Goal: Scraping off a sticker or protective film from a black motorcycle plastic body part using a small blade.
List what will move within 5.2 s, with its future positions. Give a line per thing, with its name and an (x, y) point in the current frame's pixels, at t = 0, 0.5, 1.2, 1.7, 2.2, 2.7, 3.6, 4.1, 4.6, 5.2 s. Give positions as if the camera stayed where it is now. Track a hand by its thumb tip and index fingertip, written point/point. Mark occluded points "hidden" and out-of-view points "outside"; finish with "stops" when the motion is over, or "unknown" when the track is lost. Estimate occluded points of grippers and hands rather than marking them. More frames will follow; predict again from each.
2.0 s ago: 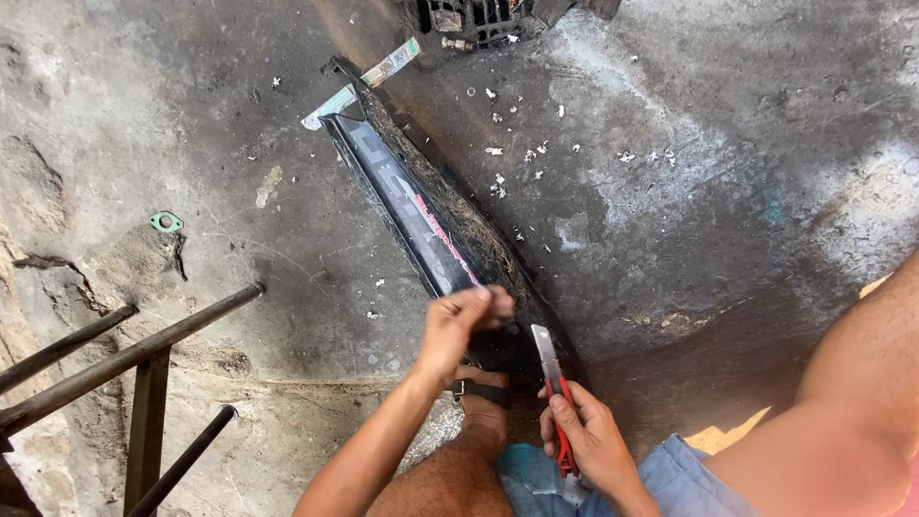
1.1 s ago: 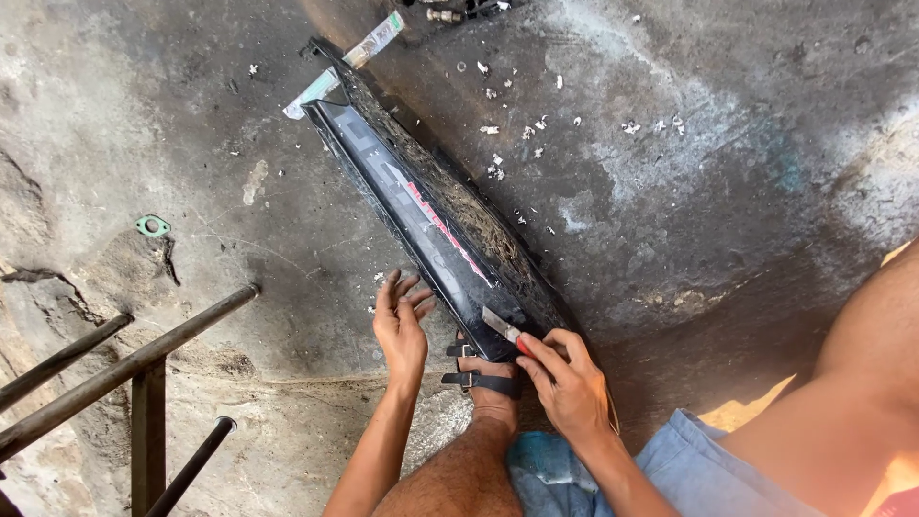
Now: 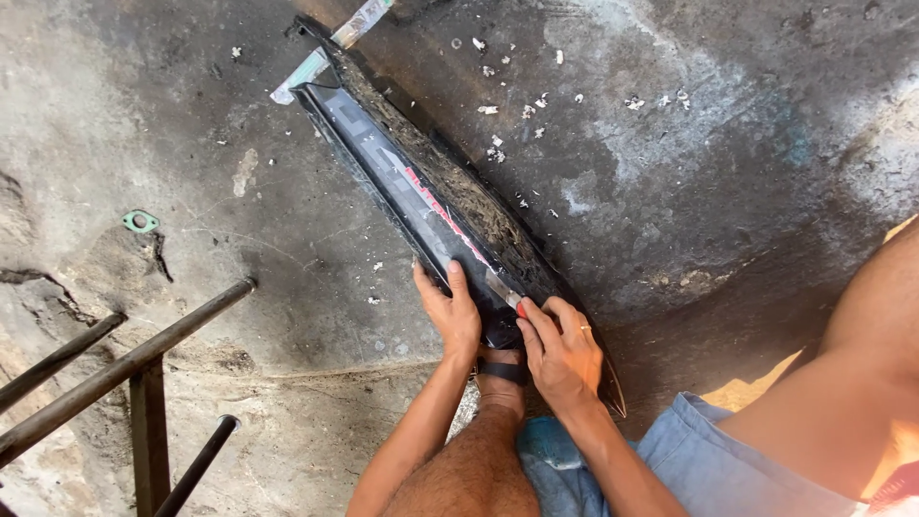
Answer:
left hand: (458, 261)/(425, 255) (456, 259)/(422, 254) (522, 301)/(414, 248) (519, 299)/(417, 251) (520, 291)/(421, 257) (526, 302)/(422, 249) (511, 302)/(444, 226) (507, 310)/(514, 233) (517, 305)/(513, 231) (517, 302)/(513, 227)

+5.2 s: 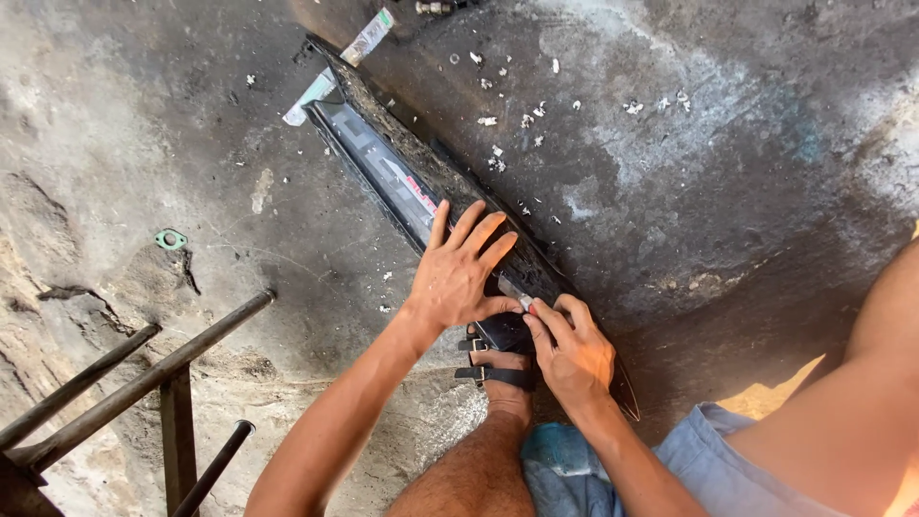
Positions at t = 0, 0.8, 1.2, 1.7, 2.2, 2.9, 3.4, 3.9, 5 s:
black motorcycle plastic body panel: (457, 227) (460, 257) (459, 261) (455, 260) (451, 266) (457, 258) stops
red utility knife: (537, 312) (530, 332) stops
left hand: (519, 309)/(514, 234) (469, 298)/(413, 258) (516, 339)/(506, 250) (517, 337)/(481, 241) (520, 333)/(478, 241) (520, 337)/(485, 242) (520, 336)/(483, 243) (523, 336)/(487, 244) (521, 340)/(490, 247)
right hand: (527, 315)/(536, 303) (525, 337)/(533, 322) (525, 339)/(530, 324) stops

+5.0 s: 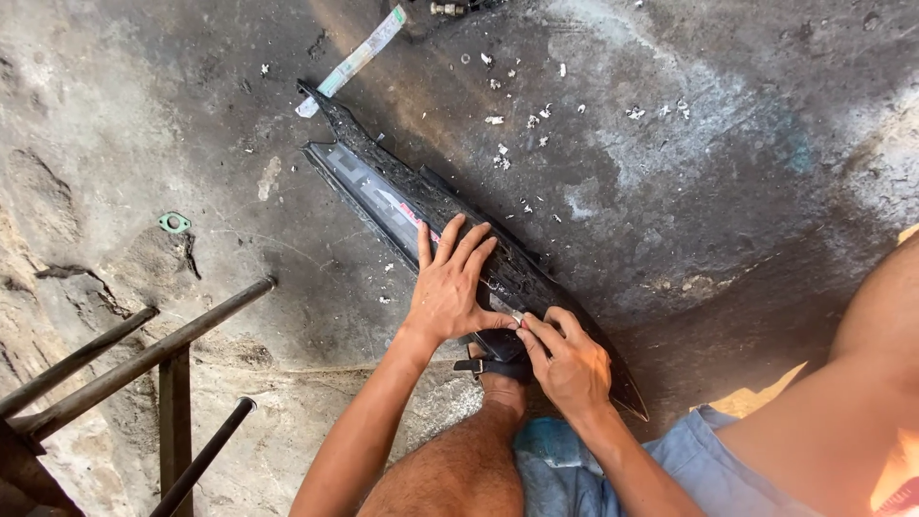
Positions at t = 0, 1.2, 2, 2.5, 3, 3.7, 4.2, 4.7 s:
red utility knife: (528, 326) (533, 326) (537, 322) (540, 330) (545, 327) stops
left hand: (520, 331)/(493, 240) (525, 330)/(493, 238) (528, 326)/(498, 243) (533, 331)/(499, 244) (537, 327)/(500, 241) (530, 334)/(507, 251) (533, 331)/(510, 256) (541, 323)/(510, 256)
right hand: (521, 330)/(525, 318) (529, 329)/(530, 317) (530, 328)/(535, 316) (534, 334)/(538, 323) (540, 331)/(542, 320) stops

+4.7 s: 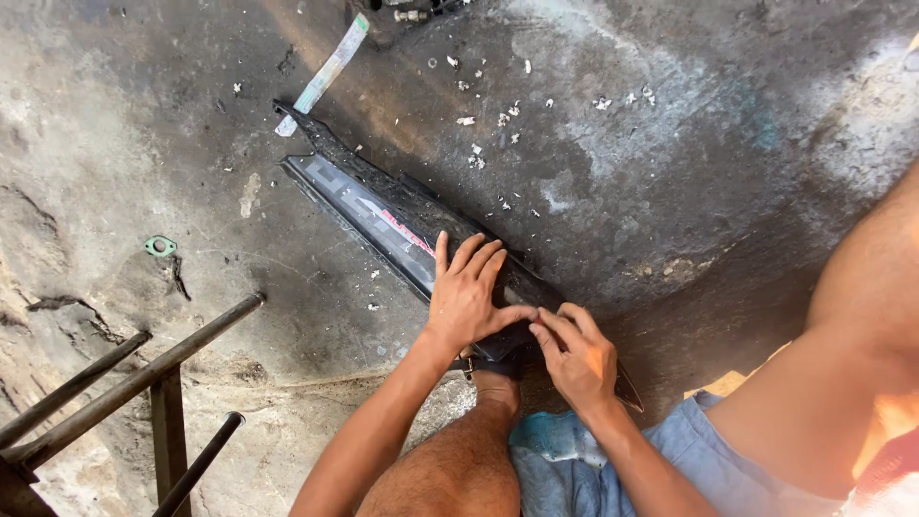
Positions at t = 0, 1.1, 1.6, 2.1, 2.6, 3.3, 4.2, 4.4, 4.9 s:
left hand: (538, 314)/(504, 250) (522, 330)/(504, 246) (524, 328)/(504, 248) (527, 337)/(513, 249) (529, 329)/(509, 250) (520, 318)/(489, 237) (520, 314)/(491, 242) stops

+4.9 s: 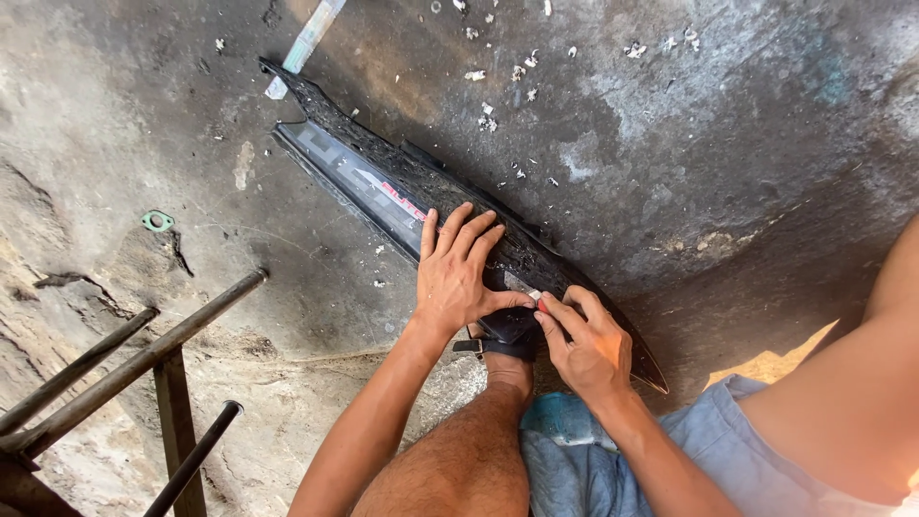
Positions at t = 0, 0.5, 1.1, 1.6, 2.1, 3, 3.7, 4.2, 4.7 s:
black motorcycle plastic body panel: (457, 233) (458, 259) (471, 227) (456, 217) (444, 228) (425, 232) (349, 321) stops
red utility knife: (546, 306) (576, 299) (550, 307) (549, 306) (552, 306) (547, 318) (625, 271) (649, 330) (574, 361)
left hand: (536, 306)/(503, 228) (548, 305)/(506, 214) (540, 314)/(510, 219) (539, 311)/(510, 222) (542, 307)/(510, 224) (465, 241)/(445, 206) (448, 208)/(397, 159) (463, 246)/(415, 200) (455, 292)/(443, 280)
right hand: (541, 311)/(544, 299) (564, 304)/(571, 286) (547, 313)/(547, 301) (544, 312)/(545, 300) (545, 312)/(550, 298) (547, 326)/(545, 305) (619, 279)/(625, 262) (648, 322)/(649, 304) (580, 335)/(563, 348)

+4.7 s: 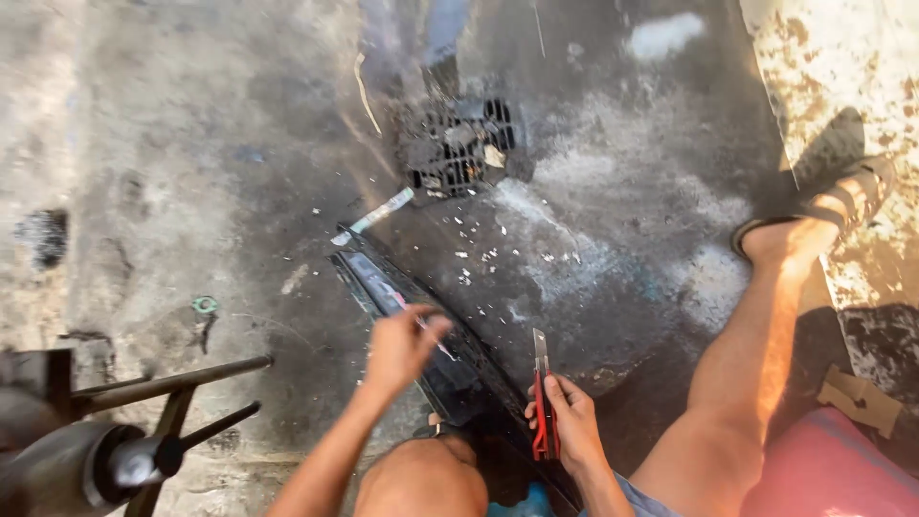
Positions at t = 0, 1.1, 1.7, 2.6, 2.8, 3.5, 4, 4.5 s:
black motorcycle plastic body panel: (442, 350) (468, 351) (479, 349) (456, 336) (455, 324) (426, 295) (431, 261) (431, 241)
red utility knife: (543, 402) (713, 422) (671, 369) (511, 379) (518, 370) (517, 327) (503, 310) (501, 296)
left hand: (445, 326)/(433, 314) (444, 357)/(458, 366) (410, 326)/(434, 335) (436, 325)/(407, 317) (443, 320)/(409, 312) (431, 318)/(409, 320) (480, 314)/(374, 261) (487, 294)/(382, 248)
right hand: (550, 378)/(533, 389) (702, 419)/(699, 404) (662, 384)/(649, 356) (507, 393)/(506, 364) (511, 382)/(514, 353) (495, 341)/(514, 301) (501, 322)/(500, 304) (500, 303)/(499, 290)

